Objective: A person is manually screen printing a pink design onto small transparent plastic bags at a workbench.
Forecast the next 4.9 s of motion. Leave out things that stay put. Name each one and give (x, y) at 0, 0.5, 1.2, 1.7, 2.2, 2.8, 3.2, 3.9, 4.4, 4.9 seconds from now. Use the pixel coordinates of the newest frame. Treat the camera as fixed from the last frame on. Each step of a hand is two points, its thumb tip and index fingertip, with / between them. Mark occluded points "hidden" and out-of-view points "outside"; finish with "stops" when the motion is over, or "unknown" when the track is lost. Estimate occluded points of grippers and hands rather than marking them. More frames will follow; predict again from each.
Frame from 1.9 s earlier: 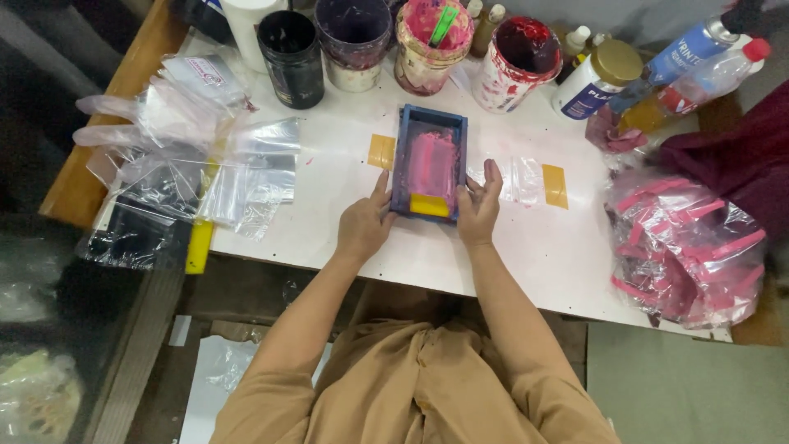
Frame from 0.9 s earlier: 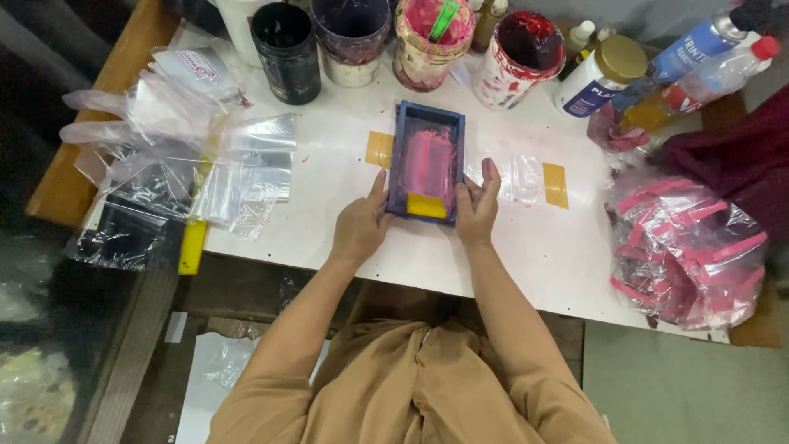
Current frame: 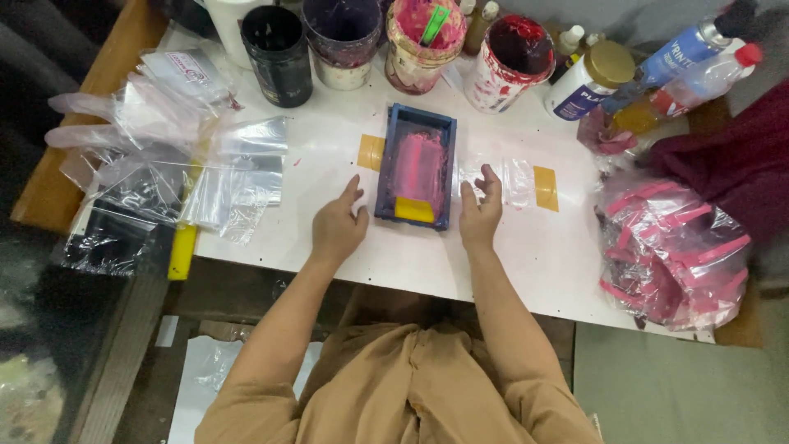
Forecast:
yellow squeegee: (414, 210) (414, 210) (417, 210) (403, 209) (401, 206) (400, 207) (400, 207) (397, 207) (396, 208) (398, 199)
left hand: (362, 212)/(357, 177) (387, 166)/(381, 150) (399, 183)/(387, 169) (383, 177)/(376, 166) (379, 176)/(371, 164) (380, 180)/(372, 165) (381, 179)/(372, 163) (371, 201)/(371, 132) (346, 184)/(382, 126) (357, 173)/(386, 128)
right hand: (464, 185)/(485, 167) (447, 200)/(457, 184) (457, 202)/(464, 189) (460, 202)/(463, 189) (461, 202)/(464, 190) (462, 201)/(464, 189) (469, 205)/(469, 190) (410, 212)/(420, 197) (393, 227)/(399, 208) (403, 205)/(403, 198)

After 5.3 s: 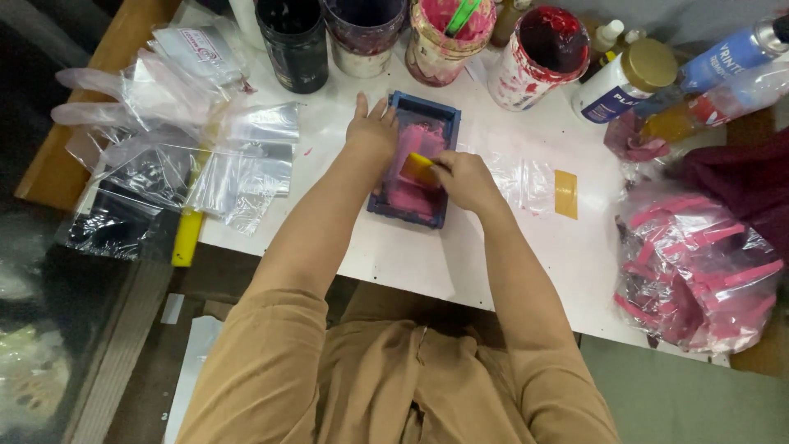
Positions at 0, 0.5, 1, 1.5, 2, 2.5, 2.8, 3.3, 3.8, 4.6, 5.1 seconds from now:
yellow squeegee: (420, 169) (417, 182) (422, 179) (422, 134) (426, 132) (429, 128) (427, 133) (423, 137) (411, 188) (418, 133) (409, 172)
right hand: (433, 169)/(429, 167) (427, 186)/(424, 186) (434, 182)/(427, 174) (430, 137)/(427, 132) (434, 132)/(433, 130) (439, 130)/(438, 125) (437, 132)/(436, 132) (436, 138)/(429, 141) (420, 196)/(419, 196) (431, 128)/(424, 138) (423, 175)/(422, 184)

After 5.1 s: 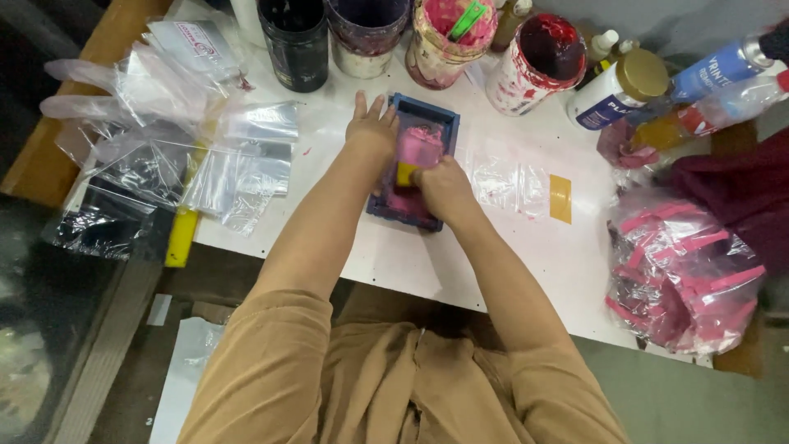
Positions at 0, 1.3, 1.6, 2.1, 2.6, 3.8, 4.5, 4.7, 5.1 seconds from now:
yellow squeegee: (408, 175) (408, 152) (405, 195) (408, 210) (402, 206) stops
left hand: (362, 164)/(399, 119) (358, 164)/(399, 120) (362, 166)/(400, 121) (373, 194)/(399, 120) (387, 134)/(367, 128) (391, 148)/(379, 142) stops
right hand: (421, 178)/(420, 187) (422, 152)/(417, 157) (418, 199)/(412, 196) (477, 215)/(477, 204) (539, 206)/(549, 194) (538, 207)/(540, 201) stops

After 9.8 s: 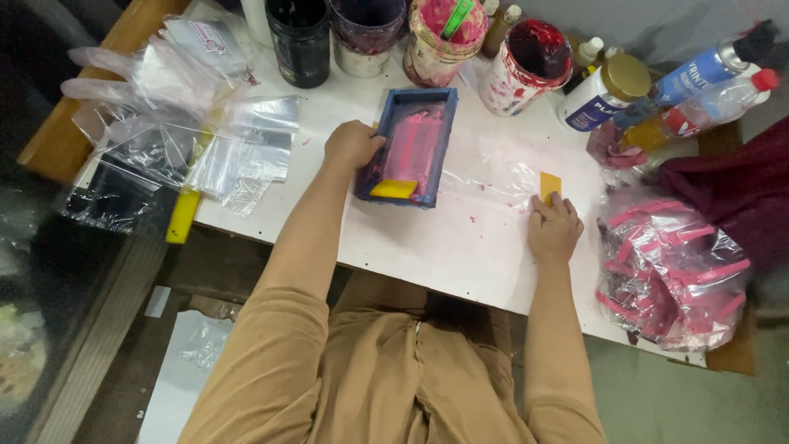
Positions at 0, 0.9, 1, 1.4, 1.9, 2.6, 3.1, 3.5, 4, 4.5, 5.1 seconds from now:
blue screen printing frame: (406, 147) (355, 149) (350, 152) (421, 167) (459, 174) stops
yellow squeegee: (393, 189) (338, 192) (333, 195) (412, 213) (445, 224) (455, 217) stops
left hand: (382, 141)/(375, 138) (331, 144)/(324, 142) (325, 152)/(318, 149) (396, 157)/(383, 153) (433, 159)/(424, 158) (406, 158)/(363, 117) stops
right hand: (539, 215)/(534, 199) (547, 212)/(539, 204) (544, 209)/(540, 202) (490, 216)/(486, 209) (478, 218)/(483, 207) (482, 211)/(485, 202) (479, 207)/(483, 198) stops

